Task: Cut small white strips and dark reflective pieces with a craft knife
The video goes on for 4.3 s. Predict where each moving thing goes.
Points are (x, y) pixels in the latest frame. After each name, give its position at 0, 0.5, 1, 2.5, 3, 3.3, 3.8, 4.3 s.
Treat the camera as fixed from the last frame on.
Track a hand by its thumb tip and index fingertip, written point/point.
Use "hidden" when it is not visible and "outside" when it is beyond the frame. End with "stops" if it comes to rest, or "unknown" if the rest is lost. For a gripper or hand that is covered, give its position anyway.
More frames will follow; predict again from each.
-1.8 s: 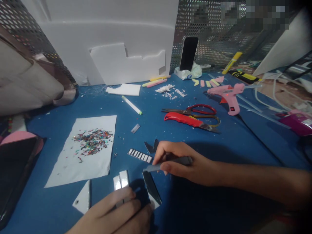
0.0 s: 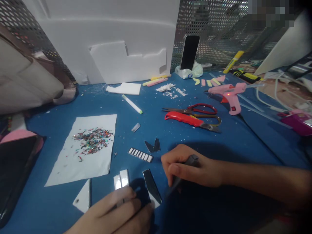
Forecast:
dark grey marker pen: (180, 176) (177, 175) (183, 172) (191, 183) (189, 181) (189, 181) (188, 181) (184, 181)
black-coloured rectangular strip: (152, 189) (152, 189) (152, 189) (154, 199) (154, 199) (155, 197) (154, 196) (154, 194)
left hand: (143, 223)/(152, 217) (143, 225)/(153, 218) (138, 218)/(136, 219) (141, 196)/(143, 169) (139, 193)/(144, 165) (137, 191)/(145, 167) stops
right hand: (166, 169)/(172, 186) (165, 170)/(172, 186) (176, 157)/(178, 180) (179, 178)/(180, 191) (180, 179)/(181, 189) (179, 178)/(180, 189) (178, 179)/(179, 189) (173, 184)/(175, 190)

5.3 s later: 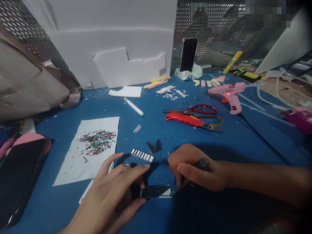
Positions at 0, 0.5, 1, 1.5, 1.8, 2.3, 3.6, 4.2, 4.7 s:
dark grey marker pen: (190, 177) (186, 176) (181, 181) (184, 182) (183, 181) (185, 181) (178, 175) (180, 174) (184, 180)
black-coloured rectangular strip: (156, 192) (156, 192) (158, 198) stops
left hand: (139, 190)/(147, 168) (139, 192)/(148, 170) (140, 194)/(149, 174) (141, 194)/(149, 174) (141, 194)/(149, 175) stops
right hand: (177, 170)/(187, 188) (175, 170)/(180, 187) (169, 183)/(177, 192) (169, 183)/(178, 192) (170, 180)/(178, 190) (168, 178)/(179, 190) (169, 171)/(176, 185) (170, 162)/(175, 183) (168, 172)/(178, 187)

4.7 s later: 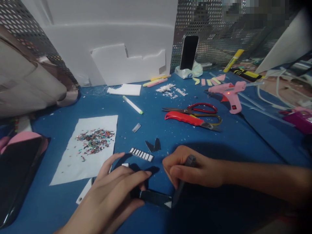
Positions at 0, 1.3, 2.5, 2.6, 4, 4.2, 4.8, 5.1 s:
dark grey marker pen: (183, 179) (182, 179) (181, 177) (181, 178) (178, 173) (178, 173) (183, 174) (181, 173)
right hand: (167, 172)/(177, 186) (167, 171)/(178, 186) (168, 167)/(177, 184) (168, 167)/(177, 183) (169, 165)/(177, 182) (170, 165)/(177, 183) (169, 164)/(179, 182) (169, 161)/(177, 180)

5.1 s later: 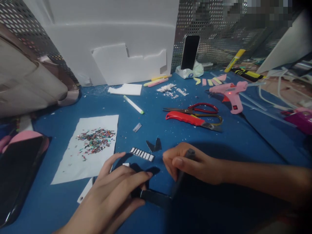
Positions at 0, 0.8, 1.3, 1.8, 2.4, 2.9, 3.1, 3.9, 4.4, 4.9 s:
dark grey marker pen: (182, 173) (183, 174) (182, 173) (176, 172) (176, 173) (180, 172) (185, 172) (188, 139) (190, 141) (190, 130)
black-coloured rectangular strip: (156, 198) (156, 199) (156, 199) (156, 198) (157, 198) (157, 199) (157, 199) (163, 213) (165, 213) (164, 216)
left hand: (139, 194)/(148, 176) (139, 193)/(148, 176) (140, 193)/(149, 177) (140, 194)/(149, 177) (140, 194)/(149, 177) (140, 192)/(149, 177) (139, 194)/(149, 177) (140, 200)/(151, 190) (143, 202)/(153, 188) (143, 205)/(154, 194)
right hand: (170, 162)/(178, 181) (170, 159)/(178, 180) (171, 158)/(180, 181) (170, 167)/(173, 179) (171, 164)/(175, 181) (170, 163)/(177, 182) (171, 155)/(182, 182) (194, 116)/(180, 133) (196, 118)/(179, 133) (195, 118)/(175, 119)

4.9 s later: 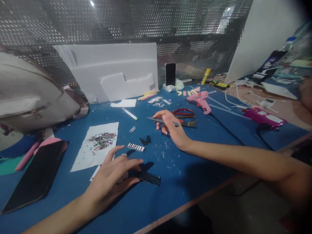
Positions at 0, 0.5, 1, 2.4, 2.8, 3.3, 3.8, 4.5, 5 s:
dark grey marker pen: (163, 122) (160, 123) (159, 124) (157, 153) (158, 155) (163, 159) (162, 156) (158, 154) (159, 154)
black-coloured rectangular strip: (150, 178) (151, 179) (148, 176) (142, 167) stops
left hand: (136, 176)/(142, 162) (134, 175)/(145, 168) (132, 174)/(142, 166) (133, 167)/(138, 154) stops
right hand: (164, 114)/(155, 117) (161, 115)/(152, 122) (159, 116)/(151, 123) (149, 158)/(153, 159) (149, 160)/(154, 161) (154, 163)/(163, 163) (151, 161)/(161, 162) (149, 159)/(157, 162) (148, 157)/(157, 161)

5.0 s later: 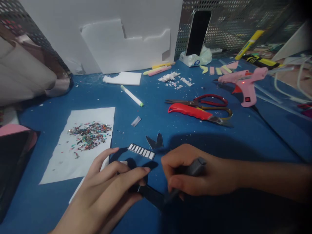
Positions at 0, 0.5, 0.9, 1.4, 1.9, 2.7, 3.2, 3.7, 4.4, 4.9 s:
dark grey marker pen: (184, 181) (187, 179) (187, 180) (187, 178) (178, 175) (180, 182) (185, 183) (185, 182) (180, 175) (178, 172)
left hand: (134, 189)/(144, 172) (134, 188)/(145, 171) (134, 190)/(145, 172) (134, 190)/(145, 172) (135, 190)/(146, 173) (134, 188)/(146, 172) (133, 189)/(145, 173) (143, 200)/(149, 180) (134, 190)/(146, 173) (134, 192)/(145, 175)
right hand: (166, 189)/(179, 191) (166, 183)/(180, 188) (167, 183)/(182, 189) (167, 179)/(181, 186) (166, 184)/(172, 184) (167, 191)/(176, 194) (166, 186)/(177, 195) (166, 181)/(176, 192) (165, 170)/(175, 186) (166, 168)/(174, 184)

